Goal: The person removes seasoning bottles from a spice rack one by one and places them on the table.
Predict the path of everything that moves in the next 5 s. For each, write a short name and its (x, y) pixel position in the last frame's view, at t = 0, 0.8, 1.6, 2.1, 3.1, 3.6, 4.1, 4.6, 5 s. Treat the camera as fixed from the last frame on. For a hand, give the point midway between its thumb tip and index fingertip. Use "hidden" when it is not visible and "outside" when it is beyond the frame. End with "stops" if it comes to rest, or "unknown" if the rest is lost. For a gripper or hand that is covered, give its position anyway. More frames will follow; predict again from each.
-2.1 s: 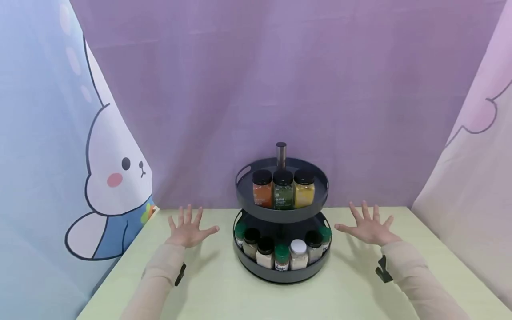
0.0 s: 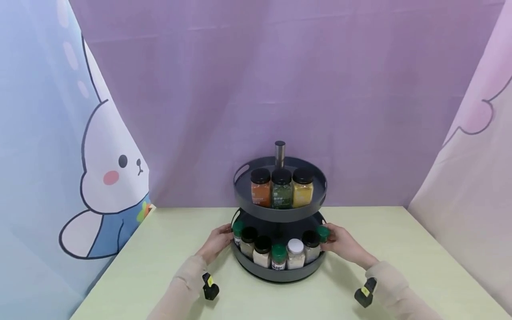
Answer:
small green-capped spice bottle: (322, 236) (329, 227) (354, 222) (368, 225) (371, 233) stops
right hand: (316, 240) (326, 225) (351, 218) (366, 221) (370, 229) stops

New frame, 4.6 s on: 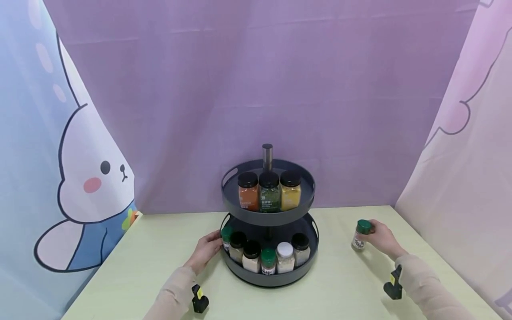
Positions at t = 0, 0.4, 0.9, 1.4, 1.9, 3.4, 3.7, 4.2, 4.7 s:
right hand: (359, 231) (360, 229) (360, 222) (347, 213) (313, 233) (293, 251) stops

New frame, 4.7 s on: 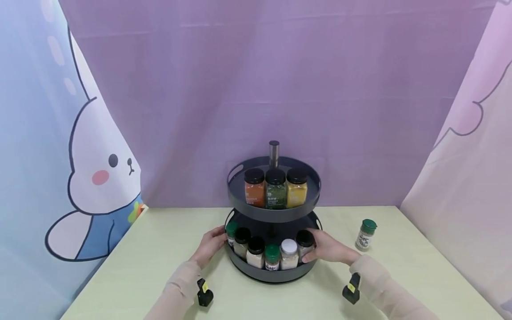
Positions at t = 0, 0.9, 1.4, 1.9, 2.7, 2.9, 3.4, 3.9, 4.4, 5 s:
black-lidded jar of gray seasoning: (305, 245) (312, 233) (316, 231) (324, 232) (337, 235) (340, 237) (353, 244) (368, 248) (379, 250) (385, 250)
right hand: (297, 249) (303, 234) (309, 232) (316, 233) (331, 235) (334, 237) (347, 242) (362, 247) (374, 247) (381, 248)

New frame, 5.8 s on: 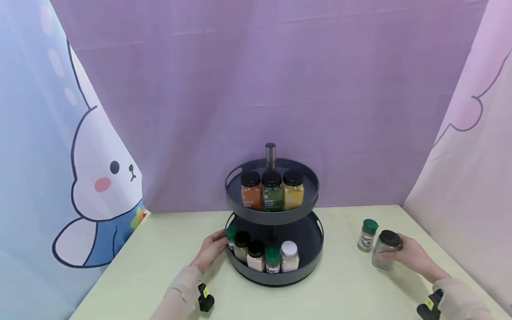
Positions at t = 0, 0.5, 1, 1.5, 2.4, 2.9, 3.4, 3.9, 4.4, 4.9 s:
right hand: (382, 248) (382, 247) (385, 234) (376, 222) (313, 230) (291, 249) (285, 260) (280, 262) (280, 262) (283, 258)

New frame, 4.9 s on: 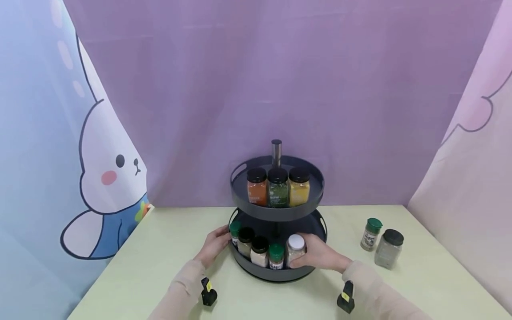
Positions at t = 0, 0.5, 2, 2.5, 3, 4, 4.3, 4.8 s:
white-lidded jar of white seasoning: (296, 251) (308, 242) (355, 250) (378, 259) (396, 265) (416, 272) stops
right hand: (287, 255) (299, 244) (347, 248) (370, 258) (387, 263) (409, 269) stops

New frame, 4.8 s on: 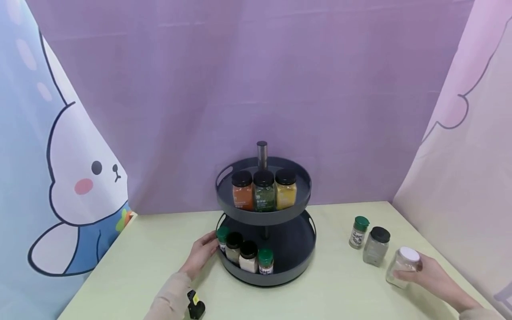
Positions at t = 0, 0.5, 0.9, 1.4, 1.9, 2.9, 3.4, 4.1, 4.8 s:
small green-capped bottle of reddish spice: (266, 261) (266, 261) (266, 261) (266, 261) (266, 261) (267, 261) (268, 261) (278, 252) (330, 233)
right hand: (399, 265) (400, 265) (400, 259) (406, 236) (358, 230) (261, 263) (262, 268) (273, 252) (325, 231)

